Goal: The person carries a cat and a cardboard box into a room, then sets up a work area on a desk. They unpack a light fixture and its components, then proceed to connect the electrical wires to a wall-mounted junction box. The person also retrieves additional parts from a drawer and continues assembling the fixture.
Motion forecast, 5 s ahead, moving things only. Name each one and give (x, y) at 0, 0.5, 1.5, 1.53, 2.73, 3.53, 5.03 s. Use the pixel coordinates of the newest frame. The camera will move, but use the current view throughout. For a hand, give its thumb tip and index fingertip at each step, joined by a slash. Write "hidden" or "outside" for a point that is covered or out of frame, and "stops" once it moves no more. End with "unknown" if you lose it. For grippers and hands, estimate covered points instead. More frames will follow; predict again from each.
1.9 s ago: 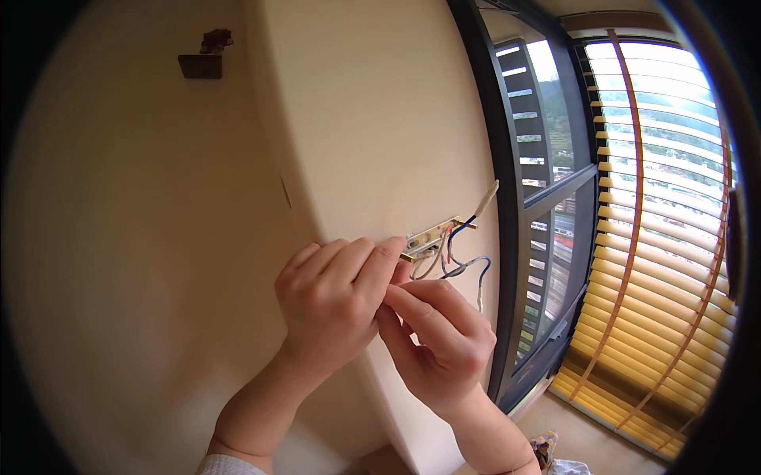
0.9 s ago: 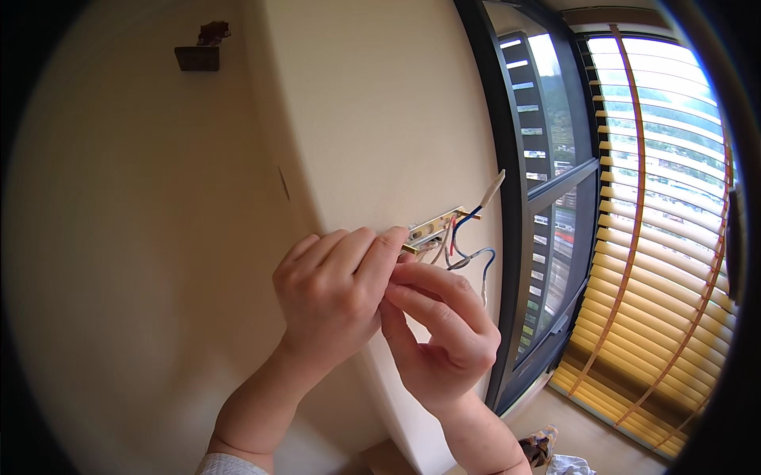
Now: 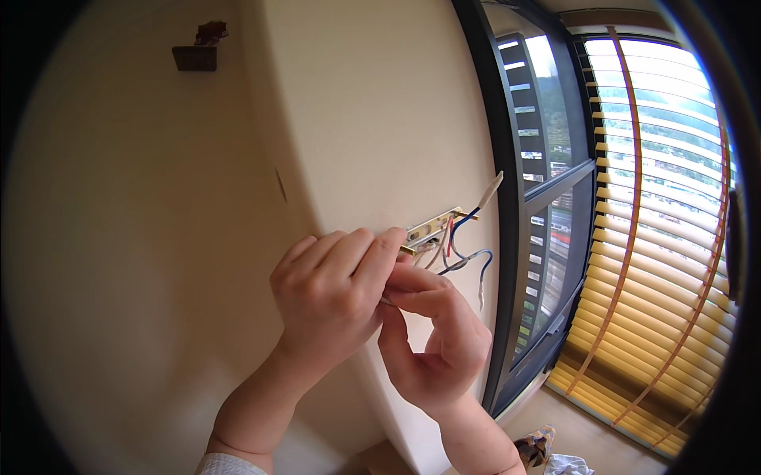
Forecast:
metal mounting bracket: (428, 227) (431, 230) (420, 240) (421, 240) (423, 241) stops
small metal screw: (386, 302) (453, 348) hidden hidden hidden hidden hidden
left hand: (396, 249)/(390, 241) (395, 254)/(399, 239) (373, 265)/(383, 248) (374, 266)/(384, 248) (382, 267)/(388, 249) (386, 263)/(391, 246) (395, 262)/(396, 250)
right hand: (387, 307)/(401, 302) (448, 344)/(470, 337) (465, 243)/(470, 227) (465, 244)/(471, 227) stops

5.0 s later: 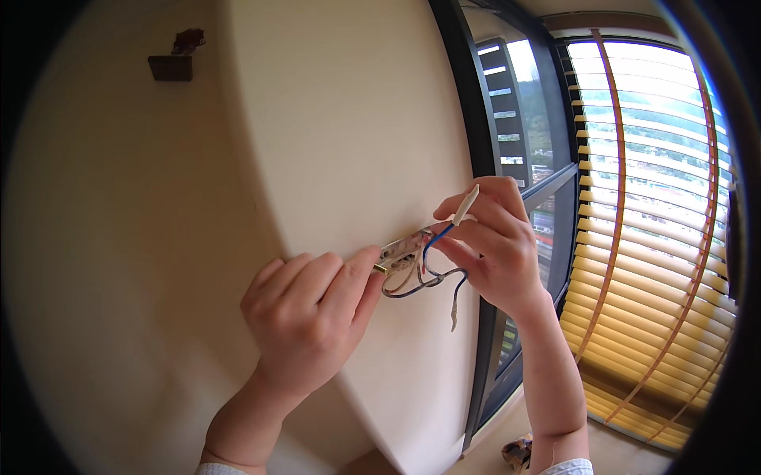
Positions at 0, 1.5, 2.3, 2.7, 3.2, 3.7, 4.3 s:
small metal screw: hidden (438, 318) (475, 267) hidden hidden hidden hidden
right hand: (435, 245)/(444, 229) (437, 324)/(438, 305) (485, 266)/(490, 263) (517, 210)/(507, 214) (449, 247)/(466, 243) (446, 247)/(454, 240) (444, 242)/(462, 246)

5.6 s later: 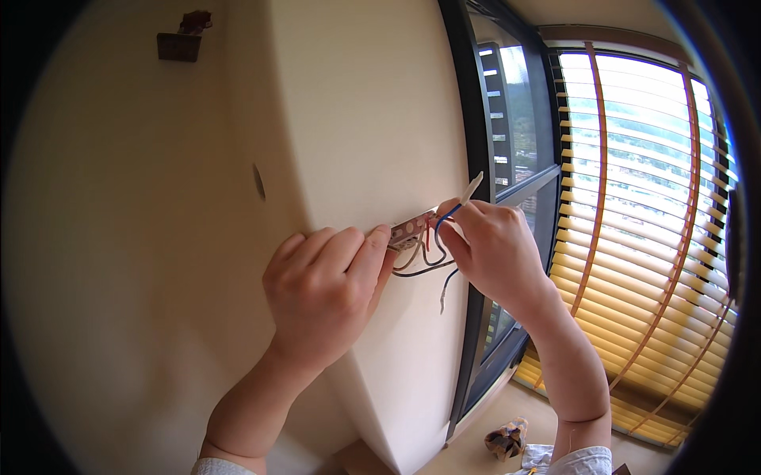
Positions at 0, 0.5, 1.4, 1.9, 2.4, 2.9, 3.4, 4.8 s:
right hand: (445, 225)/(458, 225) (439, 227)/(457, 229) (449, 227)/(452, 228) (442, 229)/(448, 223) (447, 231)/(453, 225) (445, 231)/(447, 229) (447, 230)/(449, 227) (519, 407)/(510, 418)

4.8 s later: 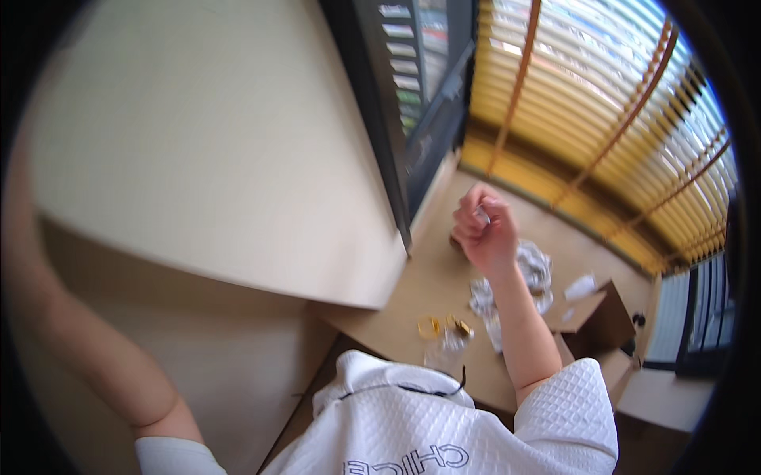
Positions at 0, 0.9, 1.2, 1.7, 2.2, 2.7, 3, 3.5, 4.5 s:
metal mounting bracket: hidden hidden outside hidden hidden (472, 431) (465, 458) (473, 463) outside
right hand: (487, 195)/(479, 212) (483, 336)/(479, 337) (490, 340)/(484, 341) (489, 345)/(483, 345) (490, 350)/(485, 347) outside/(583, 411) outside/(490, 469) outside outside

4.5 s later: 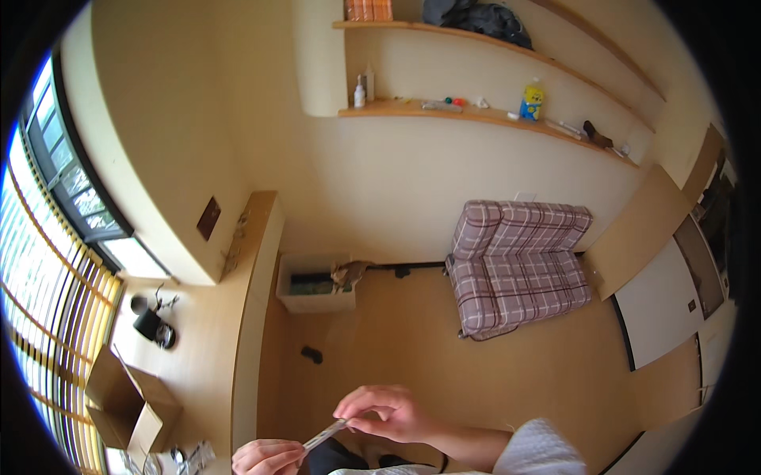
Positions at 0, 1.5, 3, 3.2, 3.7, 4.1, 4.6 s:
metal mounting bracket: (321, 437) (413, 157) (416, 151) (426, 150) (433, 154) (428, 155) (412, 155)
crumpled white tissue: (480, 102) (480, 102) (486, 109) (492, 116) (496, 106) stops
white portable fan: (442, 107) (442, 107) (442, 107) (442, 107) (442, 107) (454, 115) (464, 108)
left hand: (301, 452)/(296, 453) (410, 162)/(412, 151) (415, 153)/(419, 148) (424, 152)/(428, 146) (433, 158)/(438, 148) (426, 159)/(429, 148) (412, 159)/(414, 147)
right hand: (353, 425)/(347, 419) (427, 143)/(424, 133) (490, 117)/(487, 113) (495, 121)/(498, 122) (468, 106)/(467, 101) (457, 126)/(453, 111) (387, 88)/(388, 81)

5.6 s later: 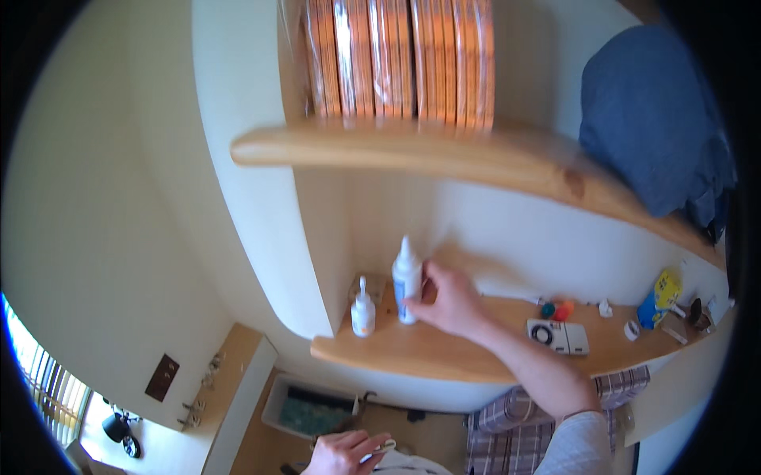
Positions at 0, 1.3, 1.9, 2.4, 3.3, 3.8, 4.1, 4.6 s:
metal mounting bracket: (379, 449) outside outside outside outside outside outside outside
small clear bag with yellow parts: (466, 312) (466, 312) (466, 312) (466, 312) (486, 372) (420, 405) (509, 344) hidden
left hand: (382, 452)/(389, 439) outside outside outside outside outside outside outside
right hand: (407, 300)/(421, 285) outside outside (474, 405)/(477, 389) (493, 380)/(495, 366) (427, 408)/(431, 390) (513, 344)/(511, 329) (527, 277)/(527, 263)

